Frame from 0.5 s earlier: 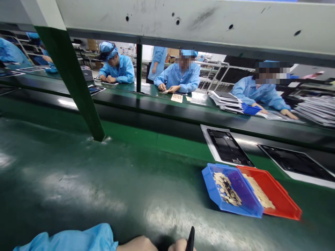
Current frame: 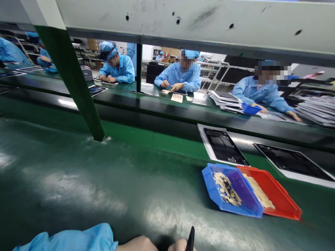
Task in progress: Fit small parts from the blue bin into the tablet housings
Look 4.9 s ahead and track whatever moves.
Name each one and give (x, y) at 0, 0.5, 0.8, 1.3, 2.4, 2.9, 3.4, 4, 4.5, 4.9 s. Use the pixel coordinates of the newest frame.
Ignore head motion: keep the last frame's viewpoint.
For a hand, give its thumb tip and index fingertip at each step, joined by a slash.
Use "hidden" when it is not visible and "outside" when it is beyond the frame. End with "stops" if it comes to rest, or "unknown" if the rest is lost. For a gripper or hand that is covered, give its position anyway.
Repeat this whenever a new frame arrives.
black tweezers: hidden outside outside (256, 247) hidden (159, 203) (148, 201) stops
black tablet housing on white sheet: (224, 146) (224, 146) (224, 146) (222, 149) outside outside (135, 235) (134, 232) stops
small flex cable part: hidden hidden hidden hidden hidden (149, 203) (132, 204) stops

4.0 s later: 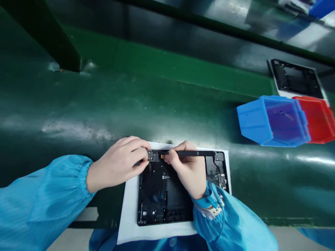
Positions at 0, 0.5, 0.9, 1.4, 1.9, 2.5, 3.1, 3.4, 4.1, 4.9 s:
black tweezers: (187, 153) (187, 152) (187, 152) (187, 156) (191, 154) (192, 155) (158, 172) (169, 164) (164, 198) (170, 168)
left hand: (146, 158)/(143, 161) (145, 158)/(143, 161) (147, 160)/(147, 158) (146, 160)/(154, 153) (146, 159)/(154, 153) (143, 161)/(159, 154) (144, 164)/(151, 152) (145, 171)/(152, 157) (147, 170)/(155, 156) (146, 168)/(156, 157)
right hand: (169, 149)/(170, 156) (168, 149)/(171, 154) (168, 149)/(170, 155) (168, 152)/(169, 157) (173, 149)/(174, 157) (174, 150)/(176, 157) (160, 170)/(162, 170) (171, 162)/(168, 163) (161, 175)/(157, 175) (166, 156)/(164, 159)

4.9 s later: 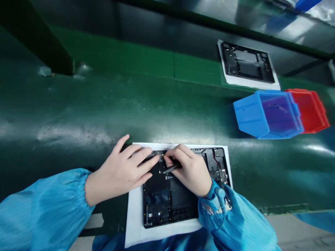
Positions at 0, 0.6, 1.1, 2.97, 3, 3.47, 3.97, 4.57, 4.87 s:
black tweezers: (173, 168) (188, 167) (184, 165) (277, 196) (277, 201) (278, 105) (270, 100) stops
black tablet housing on white sheet: (186, 187) (186, 185) (184, 183) (122, 48) stops
left hand: (149, 169)/(158, 158) (149, 168)/(158, 157) (133, 142)/(135, 137) (186, 85)/(187, 84) (189, 98)/(191, 97) (216, 156)/(228, 154) (220, 164)/(237, 163) (222, 165)/(236, 165) (220, 165)/(235, 165)
right hand: (168, 156)/(166, 159) (171, 159)/(165, 155) (165, 159)/(162, 154) (266, 182)/(260, 176) (266, 182)/(260, 176) (274, 107)/(273, 105) (262, 106)/(264, 103) (259, 107)/(261, 105) (262, 109)/(264, 107)

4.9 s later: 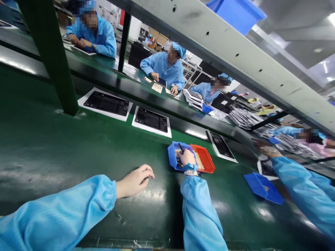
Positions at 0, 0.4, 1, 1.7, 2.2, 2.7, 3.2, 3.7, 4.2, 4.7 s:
black tweezers: (181, 149) (190, 148) (168, 171) (165, 175) (215, 166) (192, 172) (162, 180) (162, 178) (179, 184) (180, 202)
small flex cable part: hidden hidden (153, 170) (152, 169) (152, 171) (152, 172) (151, 171) (153, 172) (179, 200) (187, 227)
beige backing paper piece: hidden hidden hidden (153, 170) (205, 161) hidden hidden hidden hidden hidden
beige backing paper piece: hidden hidden hidden hidden hidden hidden (151, 170) (153, 171) (150, 159) hidden
left hand: (146, 179)/(154, 179) (146, 178)/(153, 179) (151, 168)/(151, 172) (149, 168)/(151, 170) (148, 169)/(149, 171) (149, 168)/(148, 167) (149, 168)/(149, 169) (149, 168)/(153, 169) (148, 155)/(149, 157) (200, 153)/(201, 155)
right hand: (178, 152)/(181, 151) (183, 149)/(183, 150) (154, 168)/(159, 167) (154, 168)/(150, 169) (207, 161)/(206, 163) (186, 163)/(183, 160) (154, 173)/(152, 175) (153, 173)/(153, 175) (176, 191)/(163, 185) (190, 232)/(172, 214)

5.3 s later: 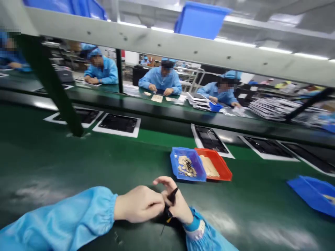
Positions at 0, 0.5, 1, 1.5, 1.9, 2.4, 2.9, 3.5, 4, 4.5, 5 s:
black tweezers: (171, 200) (145, 189) (155, 183) (152, 187) (150, 185) (149, 185) (168, 190) (187, 197) (191, 199) (205, 205) (163, 185)
black tablet housing on white sheet: (210, 139) (210, 139) (210, 139) (210, 139) (210, 139) (210, 139) (210, 139) (195, 136) (176, 133) (128, 163) (123, 217)
small flex cable part: (168, 219) (137, 205) (129, 188) (130, 190) (133, 191) (134, 192) (152, 194) (176, 203) (181, 205) (185, 208) (150, 189)
left hand: (160, 203)/(158, 211) (134, 202)/(134, 206) (126, 185)/(123, 189) (126, 185)/(123, 190) (128, 186)/(124, 193) (129, 187)/(125, 195) (126, 160)/(125, 169) (177, 134)/(174, 136) (166, 128)/(164, 128) (122, 170)/(120, 163) outside
right hand: (167, 216)/(159, 181) (135, 200)/(135, 177) (150, 179)/(148, 179) (143, 186)/(143, 182) (145, 183)/(143, 184) (143, 184)/(140, 184) (162, 186)/(160, 186) (186, 194)/(178, 198) (189, 196)/(179, 197) (198, 202)/(193, 202) unknown

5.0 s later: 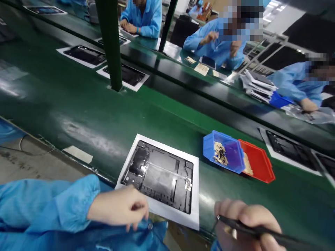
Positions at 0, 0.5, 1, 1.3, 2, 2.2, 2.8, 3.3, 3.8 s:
black tweezers: (207, 166) (174, 143) (169, 144) (168, 144) (168, 145) (168, 145) (167, 147) (166, 147) (171, 148)
black tablet housing on white sheet: (160, 176) (155, 167) (155, 161) (156, 161) (158, 162) stops
small flex cable part: (190, 164) (163, 144) (153, 145) stops
left hand: (146, 207)/(147, 213) (147, 141)/(145, 143) (141, 143)/(140, 146) (141, 143)/(140, 146) (141, 143)/(140, 146) (141, 144)/(140, 146) (142, 145)/(146, 145) stops

